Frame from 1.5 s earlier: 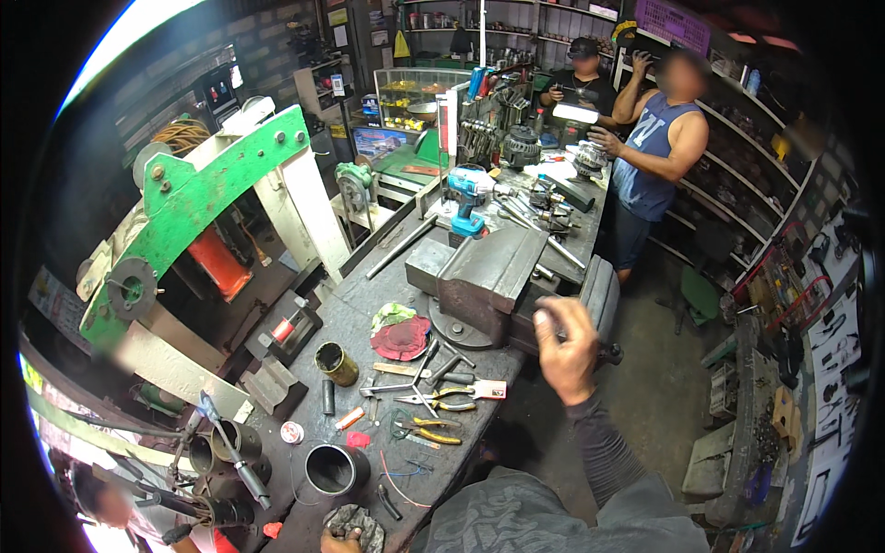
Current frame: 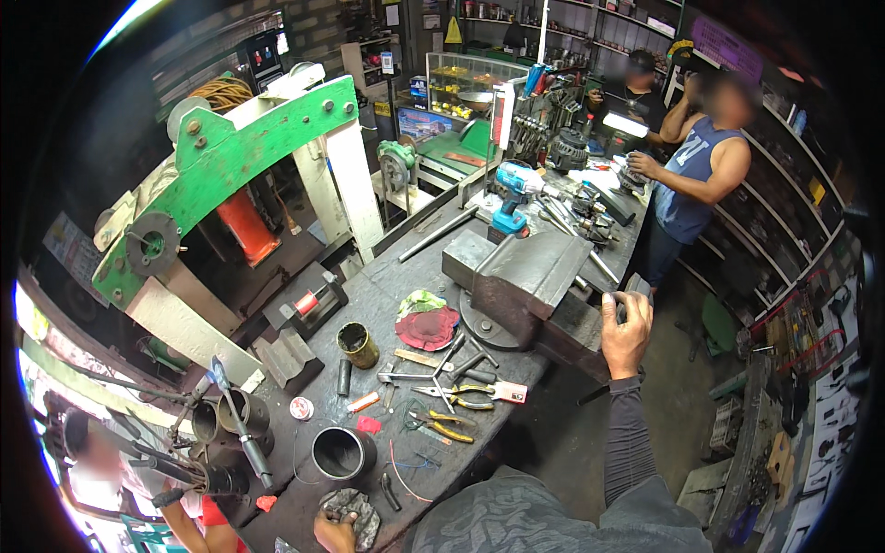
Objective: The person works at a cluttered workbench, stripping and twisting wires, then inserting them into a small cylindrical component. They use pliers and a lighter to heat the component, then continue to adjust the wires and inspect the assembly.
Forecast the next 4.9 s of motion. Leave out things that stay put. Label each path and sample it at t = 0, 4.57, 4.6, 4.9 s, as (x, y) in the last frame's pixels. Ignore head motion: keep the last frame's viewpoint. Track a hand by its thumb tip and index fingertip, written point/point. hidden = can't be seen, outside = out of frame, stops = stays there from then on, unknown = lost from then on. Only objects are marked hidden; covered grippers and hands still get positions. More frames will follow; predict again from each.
left hand: (352, 518)/(335, 520) (284, 497)/(274, 495) (304, 501)/(294, 499) (364, 511)/(352, 508)
right hand: (605, 298)/(616, 298) (617, 286)/(626, 286) stops

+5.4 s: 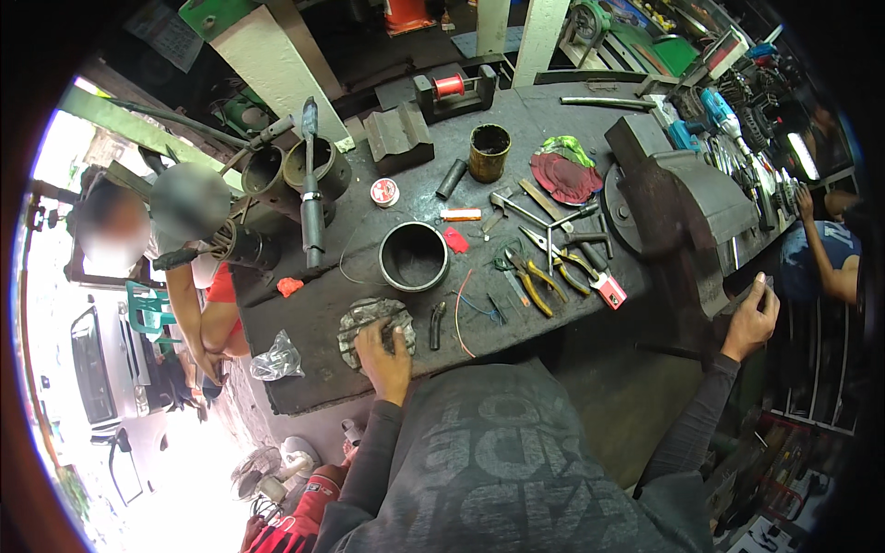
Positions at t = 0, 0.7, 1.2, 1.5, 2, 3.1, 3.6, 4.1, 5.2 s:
thin blue wire: (478, 308) (478, 308) (478, 308) (484, 313) hidden hidden (524, 330) (523, 338) (525, 352)
tiny metal terminal pin: hidden hidden hidden hidden hidden hidden (511, 332) (513, 337) (511, 351)
left hand: (398, 331)/(388, 321) (467, 317)/(463, 305) (470, 301)/(470, 294) (481, 305)/(480, 296) (478, 319)/(481, 307) (531, 335)/(524, 294) (513, 337)/(509, 298) (508, 333)/(505, 298) (503, 350)/(500, 316)
right hand: (760, 274)/(761, 281) (759, 274)/(759, 281) (757, 276)/(758, 283) (755, 276)/(757, 283) (525, 316)/(539, 296) (560, 339)/(564, 329) (545, 330)/(547, 325) (526, 350)/(532, 327) (532, 352)/(533, 333)

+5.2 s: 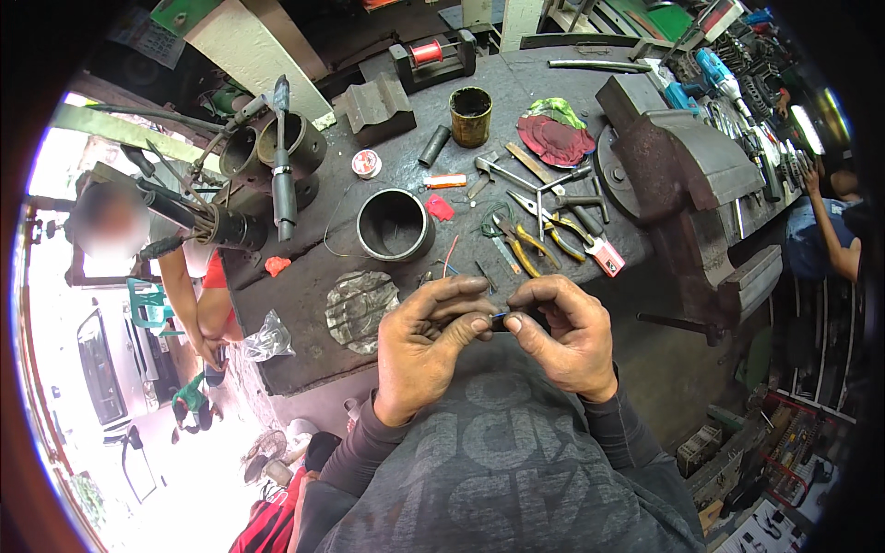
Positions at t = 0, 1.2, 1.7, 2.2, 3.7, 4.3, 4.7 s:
yellow-handled cutting pliers: (517, 242) (545, 286) (500, 298) (492, 304) (519, 235) stops
thin red wire: (448, 259) (448, 259) (448, 259) (448, 259) (448, 259) (455, 321) (448, 320)
thin blue wire: (499, 318) (474, 281) stops
tiny metal terminal pin: (491, 319) (449, 293) (454, 285) (445, 296) (475, 304) (522, 277) (546, 289)
left hand: (482, 318)/(477, 281) (435, 297)/(419, 259) (442, 292)/(424, 254) (435, 300)/(424, 268) (468, 302)/(458, 283) (454, 263)/(450, 242) (451, 250)/(448, 245)
right hand: (514, 320)/(514, 298) (533, 301)/(550, 293) (514, 332)/(518, 300) (510, 335)/(515, 306) (479, 310)/(471, 295) (526, 285)/(524, 272) (548, 295)/(548, 279)

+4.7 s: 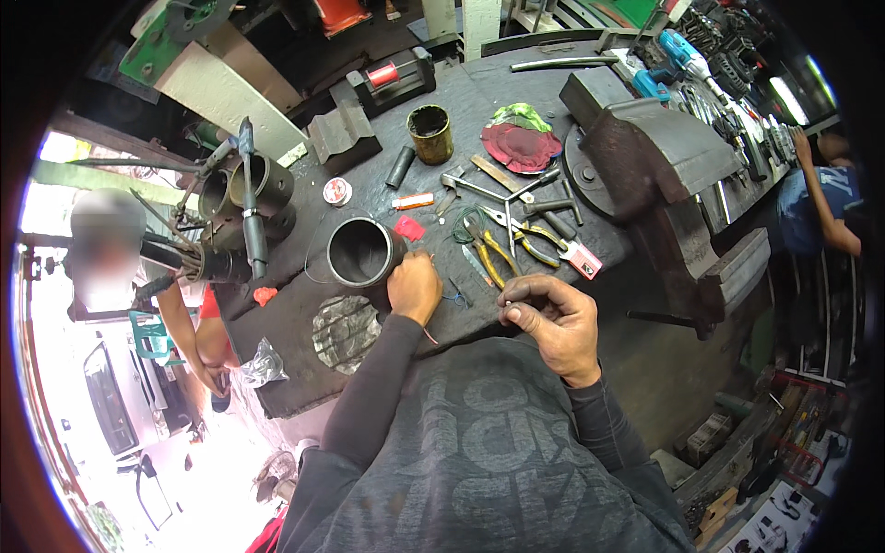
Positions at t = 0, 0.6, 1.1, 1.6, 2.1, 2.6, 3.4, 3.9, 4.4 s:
thin red wire: (430, 336) (483, 305) (477, 315) hidden hidden hidden (360, 346) stops
tiny metal terminal pin: (506, 304) (495, 313) (493, 316) (491, 313) (494, 315) stops
left hand: (427, 268)/(424, 263) (471, 324)/(484, 298) (468, 333)/(483, 302) (466, 334)/(476, 303) (468, 335)/(478, 309) (471, 339)/(483, 310) (484, 337)/(492, 314) stops
right hand: (508, 310)/(507, 294) (510, 317)/(513, 297) (497, 327)/(501, 304) (501, 322)/(501, 301) (507, 323)/(502, 299) stops

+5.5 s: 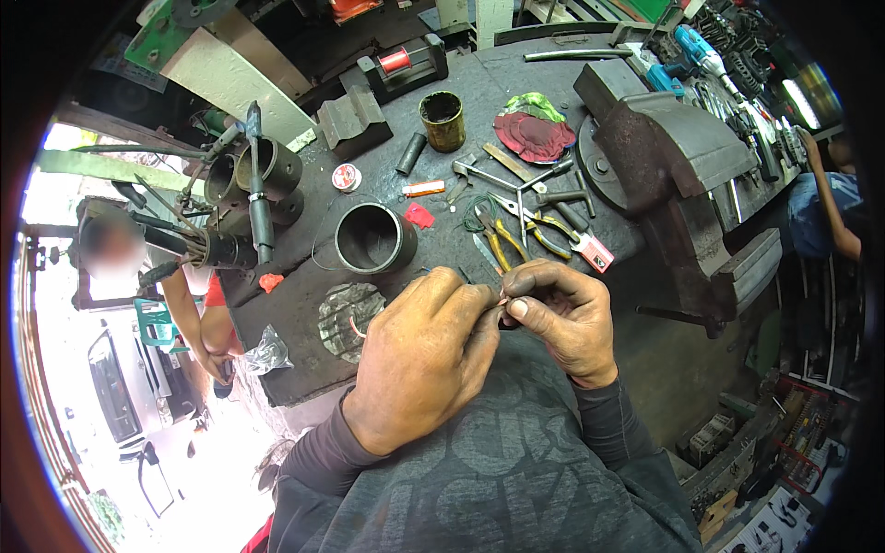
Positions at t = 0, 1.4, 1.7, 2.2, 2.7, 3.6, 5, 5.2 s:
small black cylindrical component with brass end: hidden hidden hidden hidden hidden (410, 294) (418, 331) (419, 332)
thin red wire: hidden (359, 326) (373, 330) (395, 336) (414, 342) (406, 294) (385, 340) (387, 340)
tiny metal terminal pin: (503, 300) (500, 300) (501, 302) (494, 310) (462, 322) (477, 304) stops
right hand: (514, 307)/(508, 286) (509, 307)/(504, 286) (512, 309)/(508, 287) (503, 323)/(506, 297) (475, 331)/(474, 312) (483, 311)/(481, 300) stops

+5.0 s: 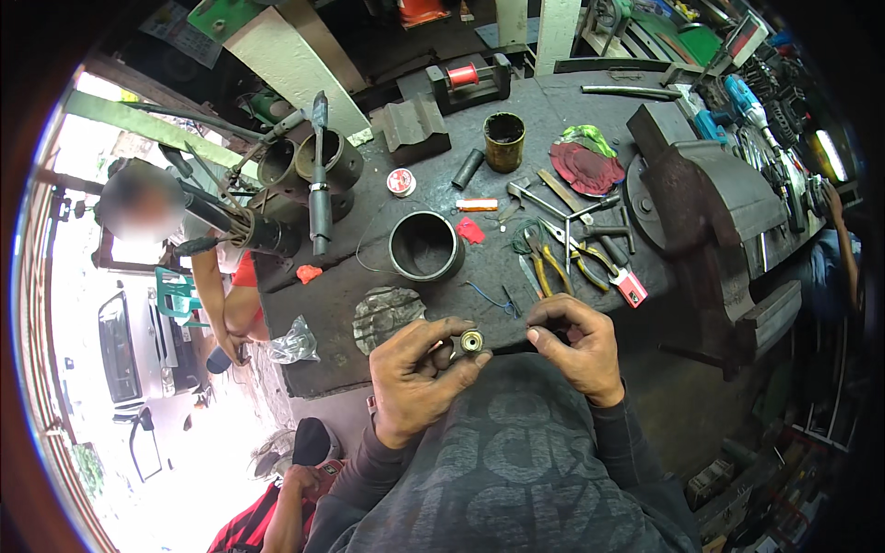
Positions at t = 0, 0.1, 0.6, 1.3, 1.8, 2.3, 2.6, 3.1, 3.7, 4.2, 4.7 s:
small black cylindrical component with brass end: (469, 343) (470, 344) (469, 335) (471, 335) (474, 335) (477, 337) (478, 337) (470, 327) (463, 298) (469, 304) (469, 304)
thin red wire: (436, 347) (436, 348) (436, 340) (438, 338) (443, 338) (444, 339) (444, 339) (448, 323) (449, 305) (449, 294) (450, 328)
tiny metal terminal pin: (528, 326) (529, 327) (534, 329) (535, 330) (534, 333) (535, 334) (534, 334) (524, 309) (532, 301) (536, 296) (522, 318)
left hand: (471, 359)/(462, 327) (472, 359)/(463, 327) (467, 353)/(458, 325) (473, 351)/(462, 324) (475, 353)/(466, 326) (483, 352)/(469, 323) (479, 353)/(469, 325) (472, 340)/(456, 318) (469, 311)/(451, 302) (453, 300)/(449, 294) (512, 327)/(509, 319)
right hand: (533, 335)/(534, 321) (533, 336)/(533, 322) (538, 339)/(545, 324) (538, 338)/(546, 322) (537, 341)/(547, 324) (538, 342)/(545, 326) (537, 343)/(544, 326) (529, 318)/(534, 305) (496, 301)/(498, 290) (536, 304)/(536, 293) (529, 325)/(530, 312)

